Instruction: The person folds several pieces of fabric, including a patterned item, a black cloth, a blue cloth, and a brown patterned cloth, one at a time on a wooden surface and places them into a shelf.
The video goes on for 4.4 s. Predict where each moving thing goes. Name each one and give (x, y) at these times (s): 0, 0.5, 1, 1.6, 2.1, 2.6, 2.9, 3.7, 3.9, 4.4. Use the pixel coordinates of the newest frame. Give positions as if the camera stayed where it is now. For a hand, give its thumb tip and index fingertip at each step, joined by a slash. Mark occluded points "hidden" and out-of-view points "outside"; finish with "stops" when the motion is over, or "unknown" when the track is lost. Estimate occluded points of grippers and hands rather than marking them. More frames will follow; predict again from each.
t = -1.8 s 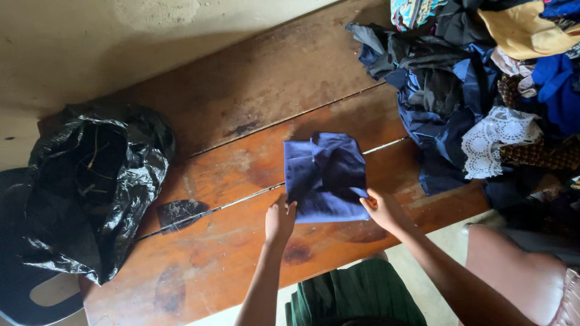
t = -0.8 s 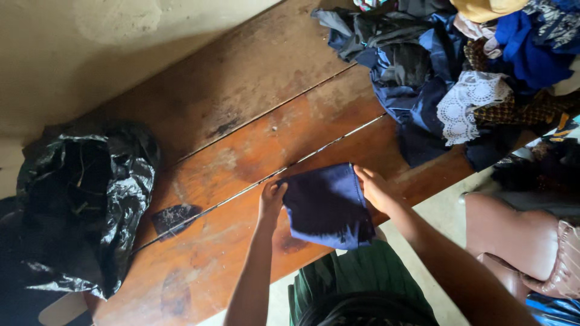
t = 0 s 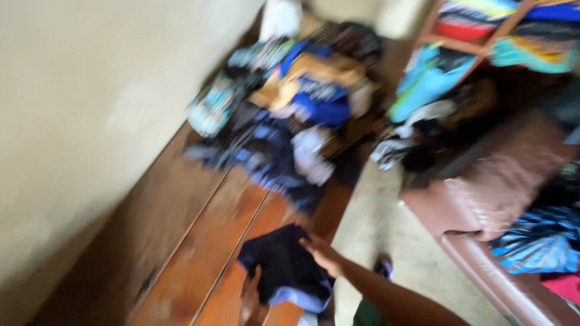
folded navy blue cloth: (285, 268) (381, 185) (502, 134) (569, 76) outside outside outside outside stops
left hand: (258, 267)/(262, 259) (399, 169)/(397, 163) outside outside outside outside outside outside outside outside
right hand: (302, 241)/(294, 240) (449, 181)/(429, 178) outside/(544, 151) outside outside outside outside outside outside outside

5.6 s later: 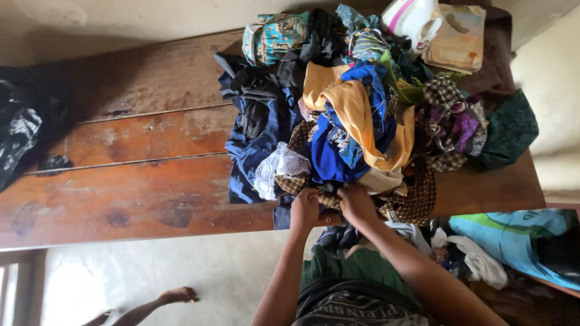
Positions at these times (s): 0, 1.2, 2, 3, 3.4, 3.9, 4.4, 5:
brown and yellow patterned cloth: (381, 201) (445, 109) (371, 134) (292, 141) (274, 147) (294, 139) (272, 141) (261, 145)
left hand: (314, 194)/(317, 192) (378, 57)/(367, 35) (200, 87)/(199, 64) (263, 184)/(247, 172) (337, 166)/(313, 139) (238, 162)/(240, 146) (194, 180)/(194, 162) (199, 193)/(195, 176)
right hand: (342, 200)/(341, 194) (481, 15)/(476, 13) (412, 102)/(425, 91) (386, 108)/(377, 91) (350, 124)/(327, 113) (382, 117)/(374, 106) (364, 82)/(355, 68) (214, 180)/(213, 169)

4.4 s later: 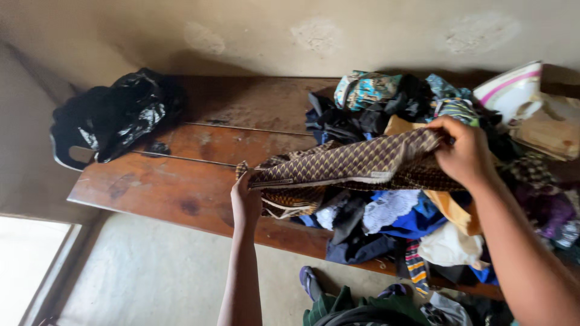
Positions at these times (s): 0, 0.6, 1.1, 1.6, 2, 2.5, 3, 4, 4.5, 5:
brown and yellow patterned cloth: (340, 169) (338, 170) (290, 180) (286, 193) (296, 195) (308, 193) (317, 197) (318, 197) (318, 197) (280, 198)
left hand: (255, 185)/(260, 170) (260, 197)/(262, 182) (186, 203)/(184, 184) (193, 210)/(195, 199) (220, 217)/(222, 205) (266, 227)/(271, 221) (279, 241)/(284, 237) (279, 239)/(284, 236) (279, 240)/(284, 237) (235, 230)/(237, 227)
right hand: (431, 141)/(426, 127) (281, 190)/(282, 180) (336, 184)/(339, 183) (331, 168)/(334, 163) (334, 177)/(339, 173) (326, 195)/(326, 184) (331, 232)/(330, 209) (327, 231)/(327, 206) (326, 231)/(326, 206) (327, 189)/(329, 188)

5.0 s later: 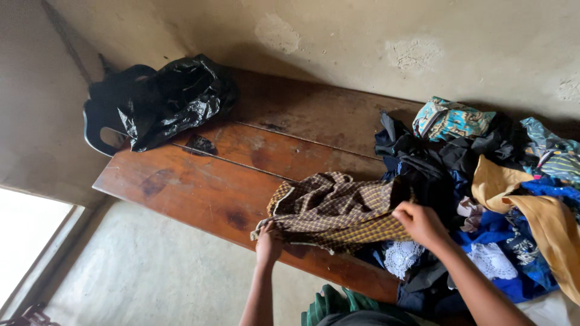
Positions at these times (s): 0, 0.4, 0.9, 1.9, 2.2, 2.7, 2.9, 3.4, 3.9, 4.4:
brown and yellow patterned cloth: (337, 213) (324, 215) (298, 72) (313, 192) (323, 202) (340, 196) (336, 190) (321, 188) (325, 188) (324, 183)
left hand: (282, 236)/(284, 233) (233, 215)/(234, 212) outside (211, 254)/(221, 246) (219, 249)/(223, 243) (257, 143)/(256, 142) (260, 124)/(258, 126) (256, 198)/(247, 192) (258, 215)/(255, 216) (255, 216)/(249, 219)
right hand: (395, 214)/(397, 213) (381, 222)/(391, 225) (436, 81)/(445, 74) (490, 245)/(483, 246) (477, 233)/(475, 235) (416, 126)/(423, 129) (401, 113)/(408, 107) (390, 197)/(394, 190) (394, 230)/(404, 231) (404, 222)/(411, 222)

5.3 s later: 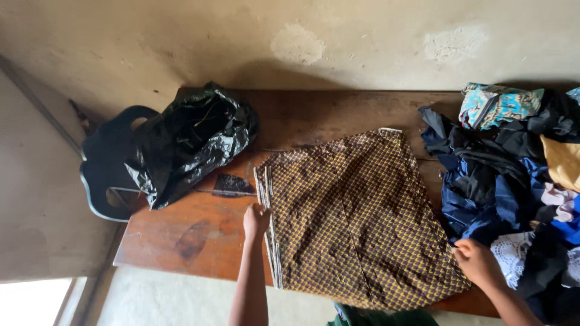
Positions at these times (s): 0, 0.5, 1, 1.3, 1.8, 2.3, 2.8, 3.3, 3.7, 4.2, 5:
brown and yellow patterned cloth: (353, 220) (357, 216) (354, 218) (357, 218) (356, 215) (356, 215) (346, 208) (342, 210) (335, 209) (337, 222) (356, 252)
left hand: (270, 209)/(262, 208) (275, 161)/(268, 154) (277, 170)/(271, 166) (278, 164)/(273, 169) (270, 166)/(270, 167) (306, 188)/(309, 183) (238, 146)/(240, 143) (262, 188)/(252, 179) (261, 277)/(255, 277) (285, 308)/(285, 306) outside/(265, 319)
right hand: (450, 246)/(455, 240) (423, 252)/(425, 240) (423, 249)/(425, 239) (423, 251)/(424, 239) (411, 223)/(420, 220) (357, 183)/(336, 180) (412, 133)/(425, 116) (388, 179)/(396, 157) (406, 247)/(414, 224) (434, 276)/(444, 266) (479, 294)/(469, 269)

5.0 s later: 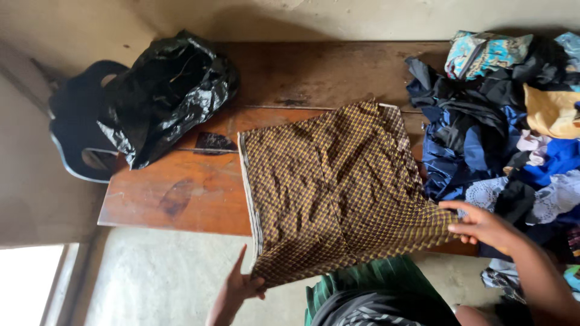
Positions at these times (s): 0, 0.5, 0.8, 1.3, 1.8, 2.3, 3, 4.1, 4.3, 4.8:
brown and yellow patterned cloth: (337, 192) (330, 169) (321, 158) (304, 147) (299, 150) (326, 155) (340, 168) (335, 162) (337, 173) (336, 180)
left hand: (261, 277)/(245, 247) (226, 177)/(232, 171) (231, 132)/(233, 129) (286, 146)/(270, 129) (252, 163)/(234, 149) (294, 142)/(284, 125) (312, 155)/(306, 160) (301, 178)/(299, 178) (299, 194)/(298, 198) (299, 205)/(302, 204)
right hand: (449, 229)/(443, 209) (421, 156)/(418, 146) (382, 116)/(390, 115) (311, 147)/(317, 125) (351, 136)/(359, 115) (343, 157)/(359, 137) (373, 165)/(376, 168) (373, 182)/(374, 183) (375, 195)/(374, 195) (375, 202)/(373, 201)

